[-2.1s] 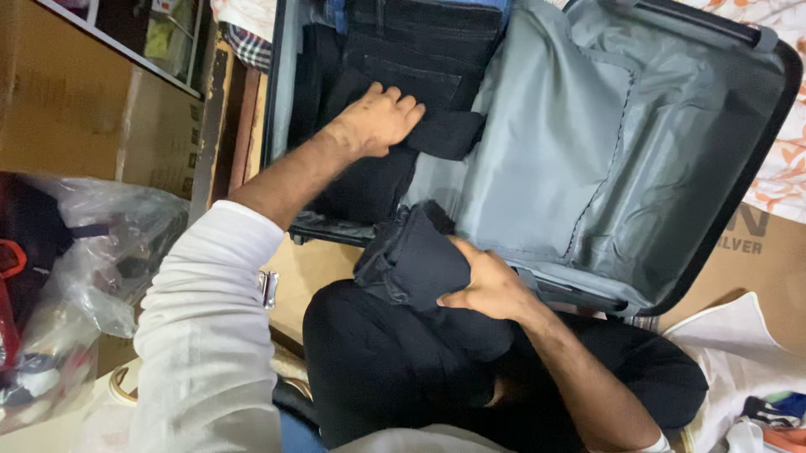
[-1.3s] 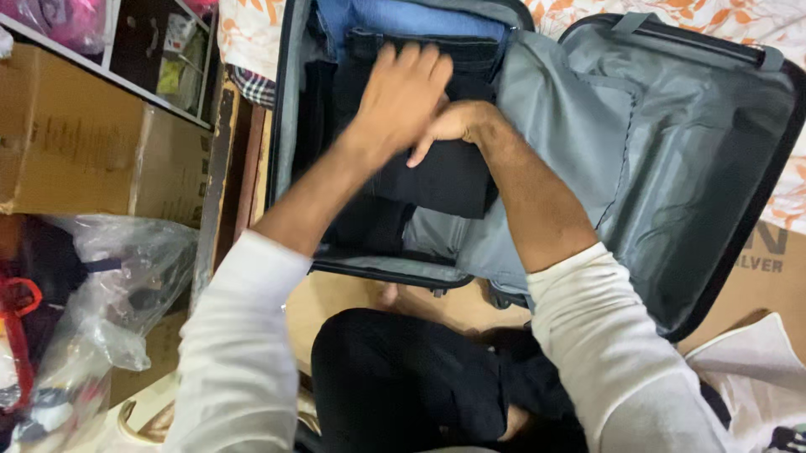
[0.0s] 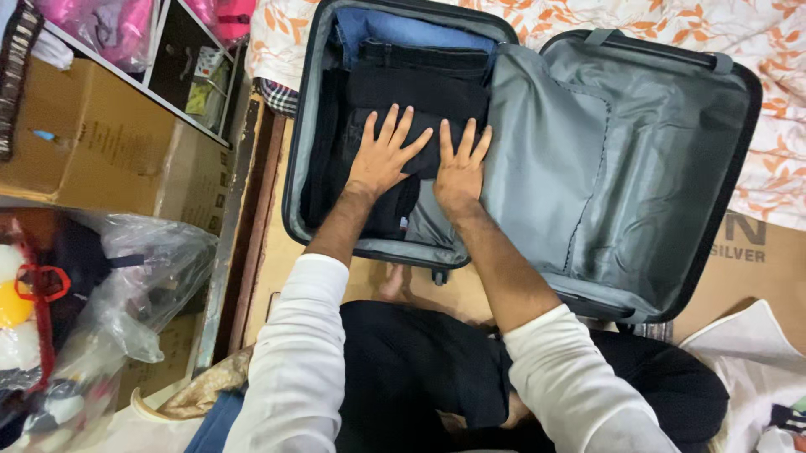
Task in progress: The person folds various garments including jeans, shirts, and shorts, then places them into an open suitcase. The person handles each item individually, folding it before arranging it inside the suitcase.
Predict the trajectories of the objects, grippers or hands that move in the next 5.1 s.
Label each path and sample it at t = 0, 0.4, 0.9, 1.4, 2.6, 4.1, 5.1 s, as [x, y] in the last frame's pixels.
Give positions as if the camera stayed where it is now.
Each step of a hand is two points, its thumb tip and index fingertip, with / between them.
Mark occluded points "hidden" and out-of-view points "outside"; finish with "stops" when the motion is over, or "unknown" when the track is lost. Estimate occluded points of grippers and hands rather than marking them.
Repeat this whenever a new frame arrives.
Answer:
rolled charcoal trousers: [418, 145] [410, 142] [417, 174] [494, 183] stops
blue jeans with white stitching: [220, 425] [220, 425] [220, 425] [220, 425] outside outside [341, 442]
left hand: [408, 175]/[431, 128] [424, 179]/[426, 129] [395, 178]/[406, 139] outside outside outside [295, 437]/[324, 364]
right hand: [443, 178]/[446, 124] [425, 163]/[433, 129] [416, 193]/[411, 173] [401, 204]/[398, 180] outside outside [323, 394]/[325, 327]

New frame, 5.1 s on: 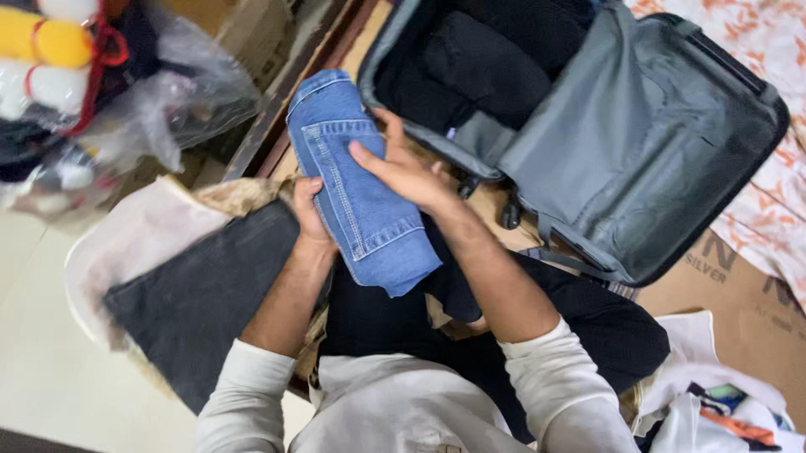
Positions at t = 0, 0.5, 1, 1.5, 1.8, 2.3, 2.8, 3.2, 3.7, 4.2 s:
rolled charcoal trousers: [485, 69] [485, 69] [485, 69] [485, 69] [485, 69] [485, 69] [485, 69] [485, 69] [515, 55] [508, 41]
blue jeans with white stitching: [360, 182] [499, 47] [487, 78] [495, 87] [496, 97] [493, 105] [489, 107] [483, 106] [478, 111] [487, 93]
left hand: [316, 178]/[351, 150] [450, 57]/outside [438, 76]/[444, 54] [449, 83]/[451, 60] [457, 107]/[463, 78] [488, 90]/[468, 94] [478, 96]/[468, 92] [484, 62]/[461, 74] [469, 88]/[476, 60] [475, 74]/[477, 68]
right hand: [356, 148]/[370, 112] [485, 80]/[512, 38] [494, 137]/[498, 81] [492, 125]/[503, 101] [486, 128]/[497, 108] [502, 94]/[496, 116] [505, 108]/[507, 116] [499, 100]/[509, 104] [502, 99]/[516, 46] [516, 59]/outside

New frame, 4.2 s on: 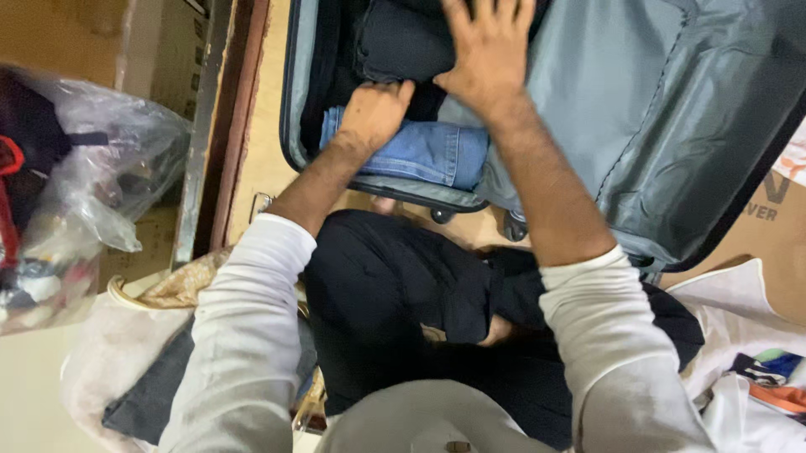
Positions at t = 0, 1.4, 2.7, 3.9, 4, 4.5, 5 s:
rolled charcoal trousers: [428, 44] [418, 74] stops
dark grey jeans: [157, 393] [157, 393] [226, 439] [231, 428] [234, 425] [241, 444] [230, 448]
left hand: [399, 106]/[400, 96] [402, 111]/[408, 97] outside [312, 420]/[242, 428] [302, 419]/[246, 422] [271, 444]/outside outside/[221, 435]
right hand: [435, 85]/outside [372, 93]/[378, 24] [270, 386]/[237, 370] [196, 400]/[192, 357] [198, 388]/[200, 341] [221, 405]/[219, 376] outside/[196, 415]

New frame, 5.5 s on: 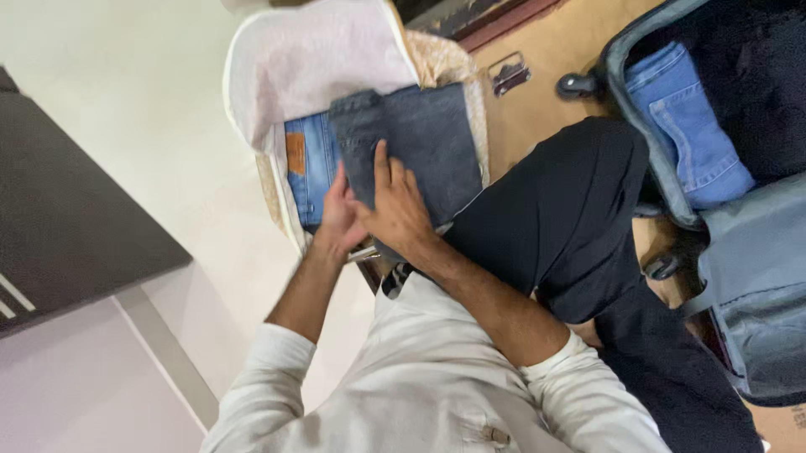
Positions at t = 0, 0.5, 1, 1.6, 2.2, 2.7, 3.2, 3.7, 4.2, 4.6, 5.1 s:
dark grey jeans: [384, 157] [376, 168] [529, 160] outside outside outside outside outside stops
left hand: [341, 162]/[380, 157] [343, 178]/[369, 155] [481, 155]/[502, 109] [782, 151]/outside [749, 134]/[730, 112] [722, 158]/[748, 120] outside outside outside outside outside
right hand: [353, 207]/[387, 143] [385, 184]/[394, 136] [529, 178]/[541, 120] outside [794, 155]/outside outside outside outside outside outside outside

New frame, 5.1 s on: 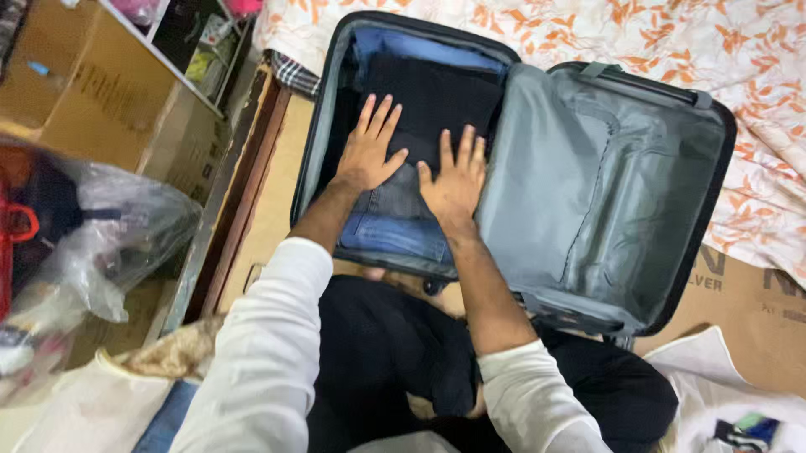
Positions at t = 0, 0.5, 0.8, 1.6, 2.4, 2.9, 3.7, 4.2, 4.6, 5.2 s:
faded blue jeans with leather patch: [166, 418] [166, 418] [166, 418] outside outside outside outside outside outside outside
left hand: [406, 145]/[399, 93] [411, 184]/[406, 143] [406, 179]/[405, 143] outside [315, 451]/[315, 436] [326, 447]/[315, 416] outside outside outside outside
right hand: [418, 159]/[446, 124] [407, 192]/[430, 157] [404, 188]/[432, 154] [233, 413]/[224, 398] [276, 380]/[284, 360] [268, 383]/[281, 345] [218, 409]/[161, 407] [233, 439]/[241, 419] [297, 394]/[276, 394] [319, 438]/[303, 392]

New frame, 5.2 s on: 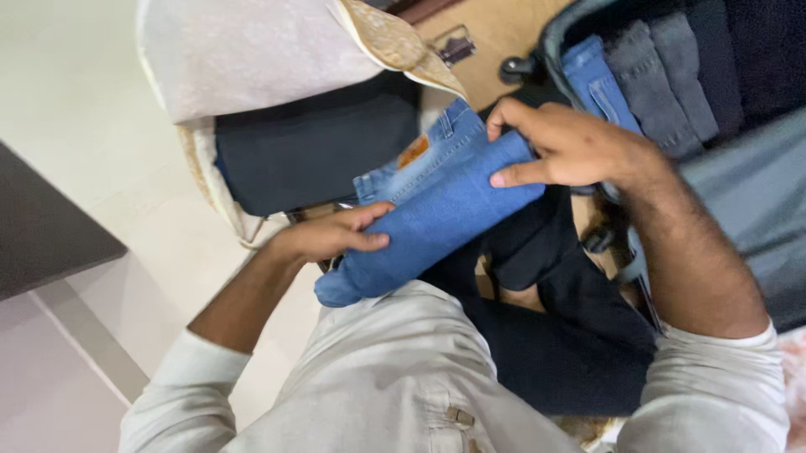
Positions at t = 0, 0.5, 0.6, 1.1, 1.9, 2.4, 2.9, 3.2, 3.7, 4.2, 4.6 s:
faded blue jeans with leather patch: [426, 211] [439, 215] [438, 215] [441, 250] [617, 156] [605, 130] [771, 89] [722, 57] [651, 101] [683, 130] [689, 167]
left hand: [391, 246]/[411, 226] [431, 310]/[422, 242] [439, 310]/[417, 231] [414, 270]/[408, 212] [552, 258]/[549, 156] [567, 104]/[594, 118] [710, 118]/[720, 22] [673, 68]/[681, 66] [669, 36]/[685, 65] outside/[663, 43] [535, 23]/[584, 60]
right hand: [496, 182]/[499, 141] [503, 242]/[482, 207] [503, 231]/[472, 203] [487, 262]/[495, 230] [603, 287]/[649, 255] [606, 208]/[644, 144] [708, 116]/[748, 114] [653, 120]/[733, 98] [652, 127]/[645, 108] [706, 172]/[716, 149] [788, 239]/outside

